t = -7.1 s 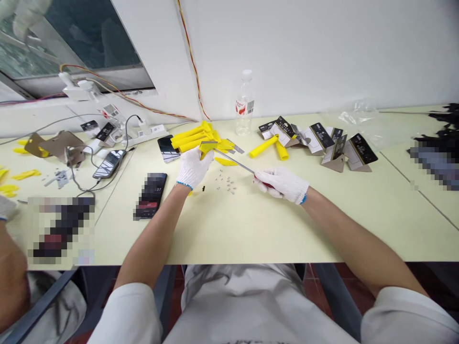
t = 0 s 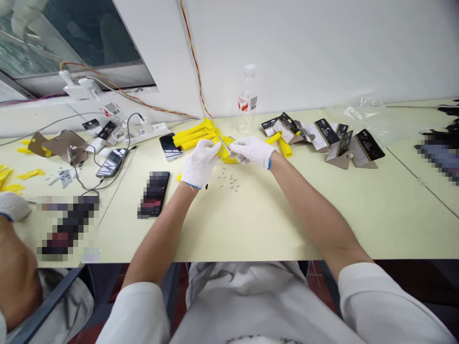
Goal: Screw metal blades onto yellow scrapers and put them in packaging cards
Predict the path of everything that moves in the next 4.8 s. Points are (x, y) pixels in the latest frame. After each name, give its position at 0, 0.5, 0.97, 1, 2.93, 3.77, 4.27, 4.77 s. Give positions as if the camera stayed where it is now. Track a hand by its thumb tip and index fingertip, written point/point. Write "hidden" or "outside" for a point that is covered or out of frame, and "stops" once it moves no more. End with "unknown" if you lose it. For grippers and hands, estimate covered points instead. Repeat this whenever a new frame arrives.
right hand: (222, 149)/(227, 152) (226, 155)/(231, 157) (222, 169)/(227, 169) (223, 169)/(227, 169) unknown

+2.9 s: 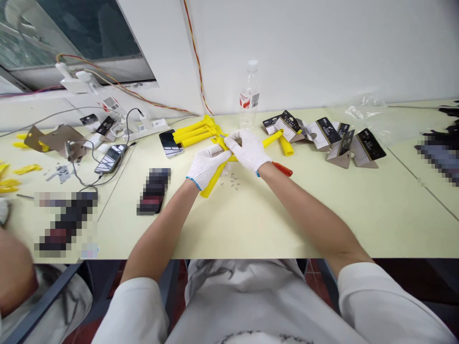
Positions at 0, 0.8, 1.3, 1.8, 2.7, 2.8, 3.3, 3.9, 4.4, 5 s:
yellow scraper with metal blade: (222, 153) (222, 153) (222, 150) (218, 148) (211, 145) stops
red-handled screwdriver: (273, 164) (273, 164) (273, 164) (268, 160) (255, 164) (254, 164) (254, 164) (257, 165) stops
left hand: (230, 151)/(231, 146) (231, 150)/(232, 152) (227, 146)/(227, 149) (218, 140)/(213, 149) (208, 139)/(209, 142) (209, 140)/(209, 142) (213, 145)/(214, 145) (209, 145)/(208, 145) stops

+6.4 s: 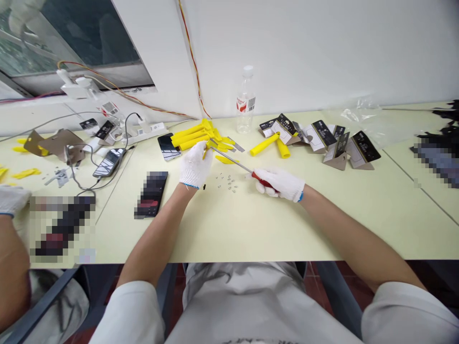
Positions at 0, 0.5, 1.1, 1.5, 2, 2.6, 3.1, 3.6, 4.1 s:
right hand: (248, 170)/(250, 181) (249, 175)/(257, 178) (248, 179)/(260, 175) (251, 170)/(255, 180) (247, 181)/(259, 176) (249, 171)/(255, 178) (251, 175)/(259, 176) (252, 169)/(249, 175) (253, 175)/(261, 176)

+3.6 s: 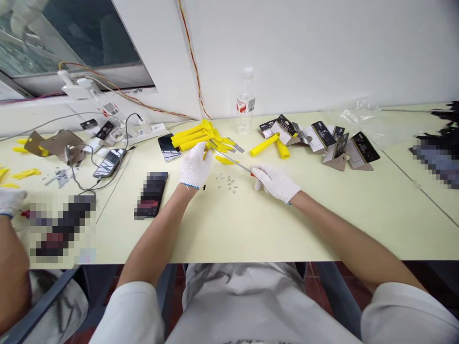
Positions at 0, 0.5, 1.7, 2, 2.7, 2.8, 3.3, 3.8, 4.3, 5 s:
right hand: (252, 169)/(249, 176) (253, 175)/(261, 176) (253, 175)/(260, 176) (251, 173)/(256, 179) (249, 181)/(261, 177) (251, 177)/(261, 178) (250, 172)/(255, 185) (247, 181)/(261, 176) (252, 171)/(253, 177) (250, 177)/(261, 178)

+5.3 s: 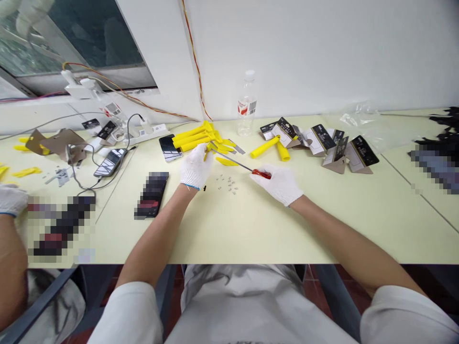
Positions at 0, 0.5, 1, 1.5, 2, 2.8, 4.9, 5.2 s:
red-handled screwdriver: (251, 170) (250, 173) (252, 169) (251, 171) (252, 175) (253, 176) (262, 179) hidden
black and white folded packaging card: (320, 138) (320, 138) (320, 138) (320, 138) (320, 138) (320, 138) (251, 174) (232, 181)
left hand: (208, 153)/(209, 151) (208, 152)/(210, 150) (208, 154)/(210, 150) (207, 154)/(210, 150) (210, 153)/(208, 152) (209, 155)/(212, 150) (201, 137)/(198, 139) (207, 138)/(201, 139)
right hand: (251, 175)/(257, 180) (247, 177)/(257, 187) (253, 173)/(256, 176) (252, 173)/(253, 181) (250, 173)/(258, 185) (251, 171)/(255, 185) (265, 173)/(266, 181) (244, 177)/(243, 182)

